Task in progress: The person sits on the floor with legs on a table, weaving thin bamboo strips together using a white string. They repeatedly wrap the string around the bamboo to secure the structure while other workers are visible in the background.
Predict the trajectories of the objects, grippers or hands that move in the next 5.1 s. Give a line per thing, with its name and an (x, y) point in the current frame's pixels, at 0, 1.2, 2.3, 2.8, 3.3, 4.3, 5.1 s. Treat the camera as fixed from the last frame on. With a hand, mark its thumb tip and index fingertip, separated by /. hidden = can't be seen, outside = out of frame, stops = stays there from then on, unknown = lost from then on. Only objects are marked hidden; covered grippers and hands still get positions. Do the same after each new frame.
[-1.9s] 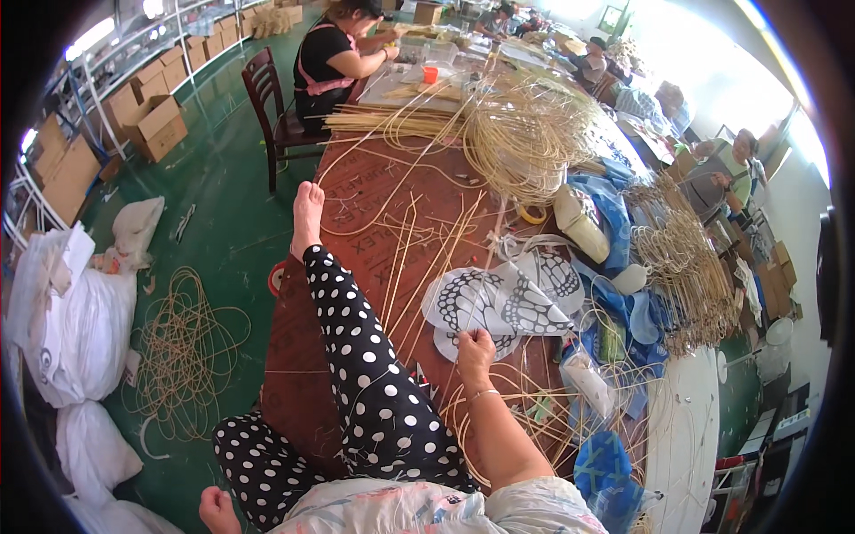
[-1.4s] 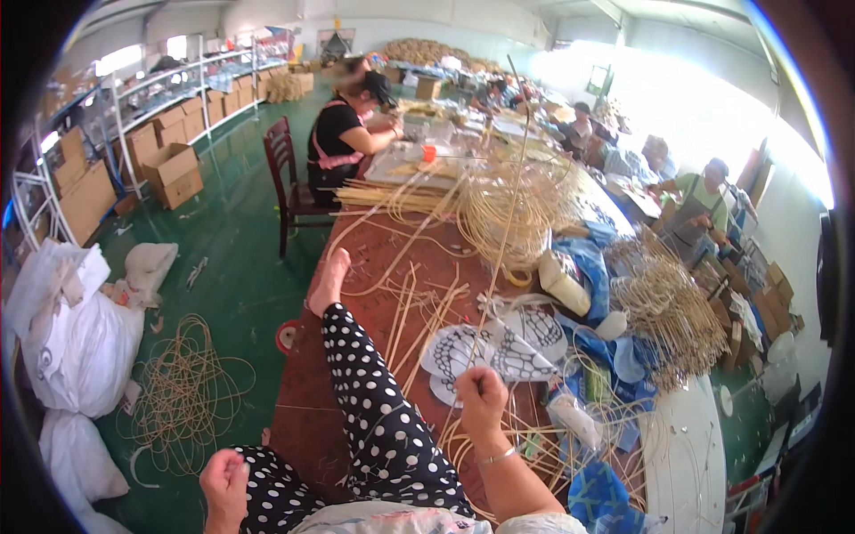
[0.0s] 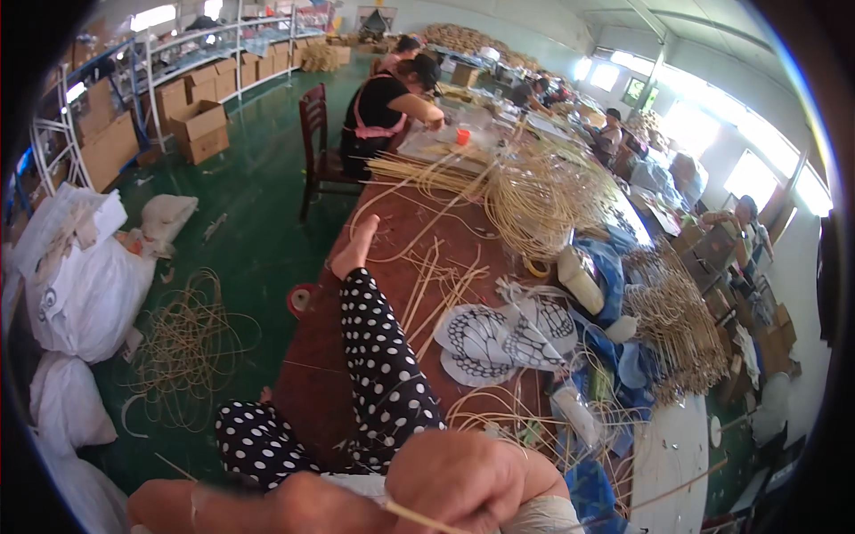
bamboo strip frame: (434, 523) (438, 426) (327, 393) (329, 360) (480, 486) (458, 477) (374, 334)
small black thread snips: hidden hidden hidden (376, 464) hidden hidden (365, 446)
white string: hidden (380, 496) hidden (322, 422) (407, 510) (400, 509) (359, 466)
left hand: (402, 533)/(407, 522) (357, 453)/(367, 441) (268, 429)/(267, 420) (306, 387)/(309, 382) (373, 492)/(369, 482) (363, 482)/(367, 471) (327, 403)/(324, 385)
right hand: outside (421, 474)/(417, 439) outside (341, 470)/(356, 468) (400, 522)/(395, 476) outside (353, 469)/(345, 458)

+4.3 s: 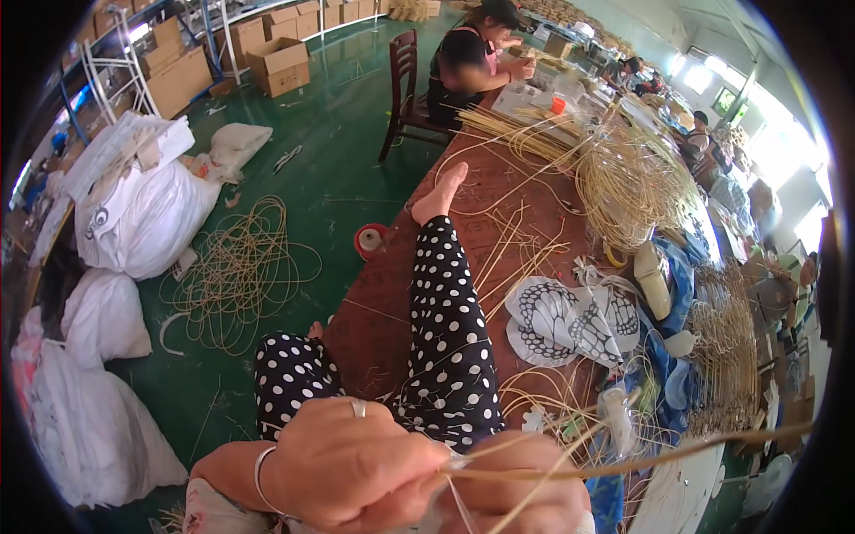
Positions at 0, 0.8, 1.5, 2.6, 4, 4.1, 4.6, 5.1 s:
bamboo strip frame: (528, 474) (453, 290) (493, 335) (487, 313) (475, 390) (479, 384) (478, 426) (478, 429)
small black thread snips: hidden (418, 411) (455, 386) (544, 355) (490, 433) (476, 427) (571, 468) (499, 398)
white string: (461, 505) (411, 435) (422, 457) hidden (434, 471) (436, 471) (457, 449) (426, 492)
left hand: (424, 465)/(436, 457) (395, 362)/(395, 341) (438, 415)/(431, 375) (434, 367)/(438, 358) (431, 412)/(438, 387) (432, 410)/(439, 385) (418, 440)/(428, 430) (424, 451)/(437, 437)
right hand: outside (399, 434)/(392, 421) (433, 399)/(463, 363) (516, 354)/(504, 357) (455, 417)/(460, 394) (423, 419)/(426, 399) (517, 477)/(527, 427) (445, 429)/(447, 415)

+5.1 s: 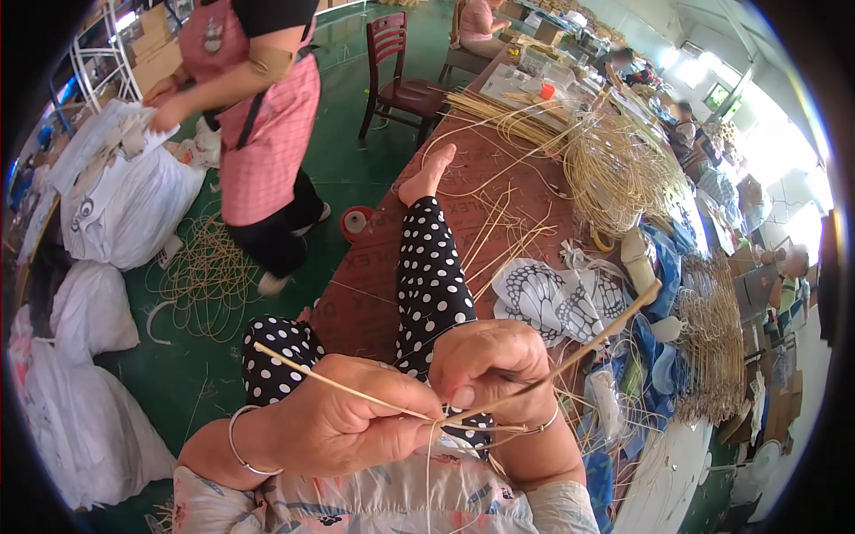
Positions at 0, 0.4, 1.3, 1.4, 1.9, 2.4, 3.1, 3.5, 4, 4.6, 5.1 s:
bamboo strip frame: (481, 407) (502, 396) (265, 287) (386, 285) (487, 422) (431, 311) (469, 453) (467, 463) (468, 426) (447, 348) (438, 322)
small black thread snips: (501, 376) (462, 365) (592, 472) (452, 401) (512, 492) (439, 358) hidden hidden hidden (475, 371) (443, 348)
white string: (429, 474) (436, 464) (375, 381) (369, 371) (456, 462) (408, 425) (442, 477) (441, 472) (440, 465) (419, 438) (410, 433)
left hand: (425, 431)/(439, 416) (439, 423)/(448, 402) (243, 312)/(238, 324) (344, 309)/(337, 310) (415, 424)/(421, 405) (383, 340)/(383, 330) (400, 448)/(405, 427) (406, 459)/(411, 439) (395, 430)/(404, 410) (388, 374)/(395, 354) (393, 348)/(391, 334)
right hand: (447, 408)/(449, 394) (431, 399)/(435, 389) (558, 517)/(539, 502) (419, 424)/(432, 407) (475, 519)/(443, 498) (399, 341)/(406, 335) outside/(473, 512) (437, 465)/(450, 446) (434, 432)/(442, 412) (418, 375)/(427, 368) (399, 340)/(410, 339)

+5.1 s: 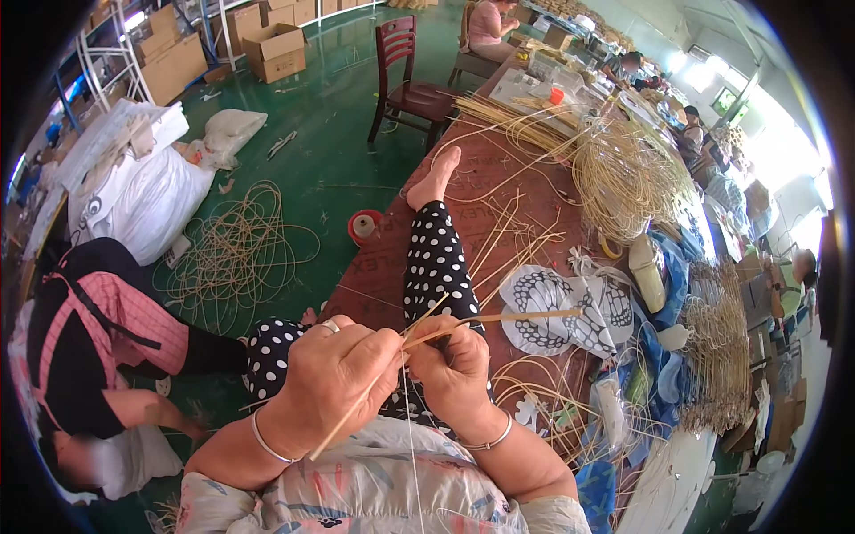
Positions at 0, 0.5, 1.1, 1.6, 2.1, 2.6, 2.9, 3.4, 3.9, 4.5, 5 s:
bamboo strip frame: (441, 331) (478, 433) (392, 385) (438, 336) (463, 353) (455, 337) (454, 315) (251, 283) (142, 419) hidden hidden
small black thread snips: (446, 356) (444, 378) (441, 411) (442, 395) (442, 377) (491, 332) (510, 295) (471, 273) (456, 280) (497, 307) (477, 313)
white string: (412, 441) (474, 451) (423, 455) (410, 452) (423, 463) (422, 408) hidden hidden hidden hidden hidden
left hand: (395, 357)/(394, 343) (393, 428)/(401, 413) (389, 381)/(395, 367) (402, 385)/(397, 359) (424, 416)/(422, 378) (417, 369)/(424, 363) (382, 364)/(386, 335) (247, 382)/(254, 387) (179, 463)/(187, 466) (188, 489)/(184, 488) (221, 428)/(214, 424)
right hand: (402, 348)/(413, 348) outside (413, 384)/(410, 368) (432, 431)/(468, 370) (447, 378)/(470, 348) (450, 352)/(453, 339) (473, 300)/(471, 305) (454, 279)/(453, 277) (447, 283)/(453, 278) (492, 306)/(496, 309) (476, 317)/(480, 320)

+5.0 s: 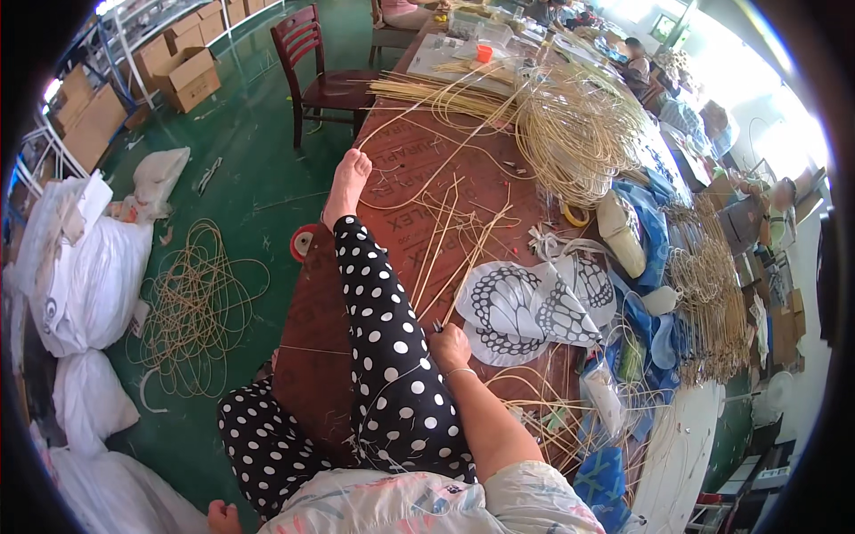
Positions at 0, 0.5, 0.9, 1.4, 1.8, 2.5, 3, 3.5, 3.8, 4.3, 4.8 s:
bamboo strip frame: (465, 254) (498, 276) (540, 227) (546, 179) (379, 219) (179, 475) outside outside hidden hidden outside
small black thread snips: (438, 328) (473, 321) (505, 314) (491, 360) (406, 433) (432, 465) (462, 496) (459, 496) outside outside outside
left hand: (227, 504)/(220, 501) (232, 497)/(224, 492) (236, 486)/(229, 482) (243, 439)/(228, 420) (262, 493)/(231, 426) outside/(242, 511) (337, 505)/(328, 506) outside/(343, 531) outside outside outside
right hand: (438, 335)/(443, 335) (467, 327)/(470, 327) (497, 310)/(498, 317) (467, 348)/(471, 350) (364, 433)/(366, 427) (311, 483)/(302, 474) (411, 506)/(398, 470) (413, 507)/(399, 487) outside outside outside

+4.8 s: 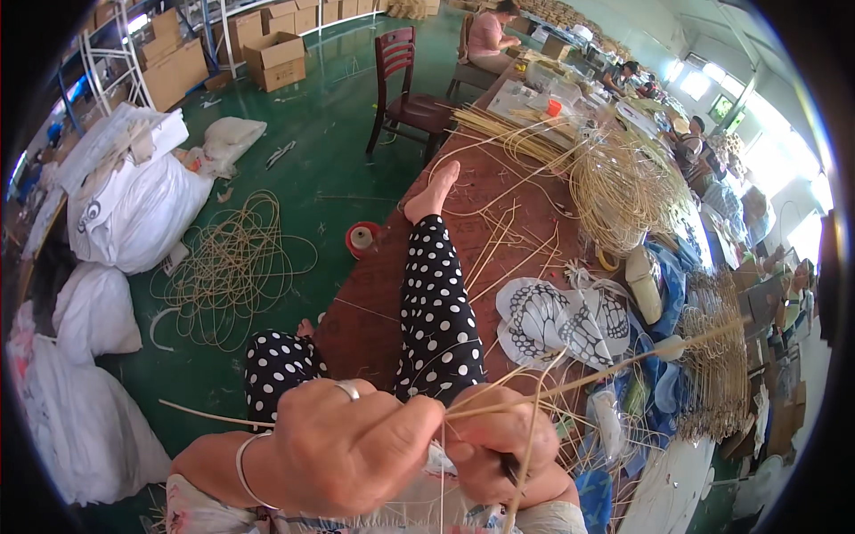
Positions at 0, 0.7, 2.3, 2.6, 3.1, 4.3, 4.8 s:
bamboo strip frame: (521, 402) (519, 413) (459, 351) (518, 500) (459, 306) (456, 295) (470, 289)
small black thread snips: (509, 467) (489, 395) hidden (501, 522) (450, 359) hidden (428, 366)
white string: (442, 474) (437, 495) (537, 498) (442, 522) (400, 437) (376, 444) (391, 454)
left hand: (418, 420)/(428, 398) (425, 437)/(427, 432) (422, 385)/(422, 367) (403, 481)/(413, 471) (393, 349)/(395, 341) (377, 365)/(388, 351) (395, 373)/(408, 353)
right hand: (439, 441)/(444, 428) (434, 414)/(429, 411) (538, 432)/(454, 463) (422, 510)/(418, 464) (402, 367)/(406, 368) (404, 432)/(418, 386) (405, 371)/(432, 342)

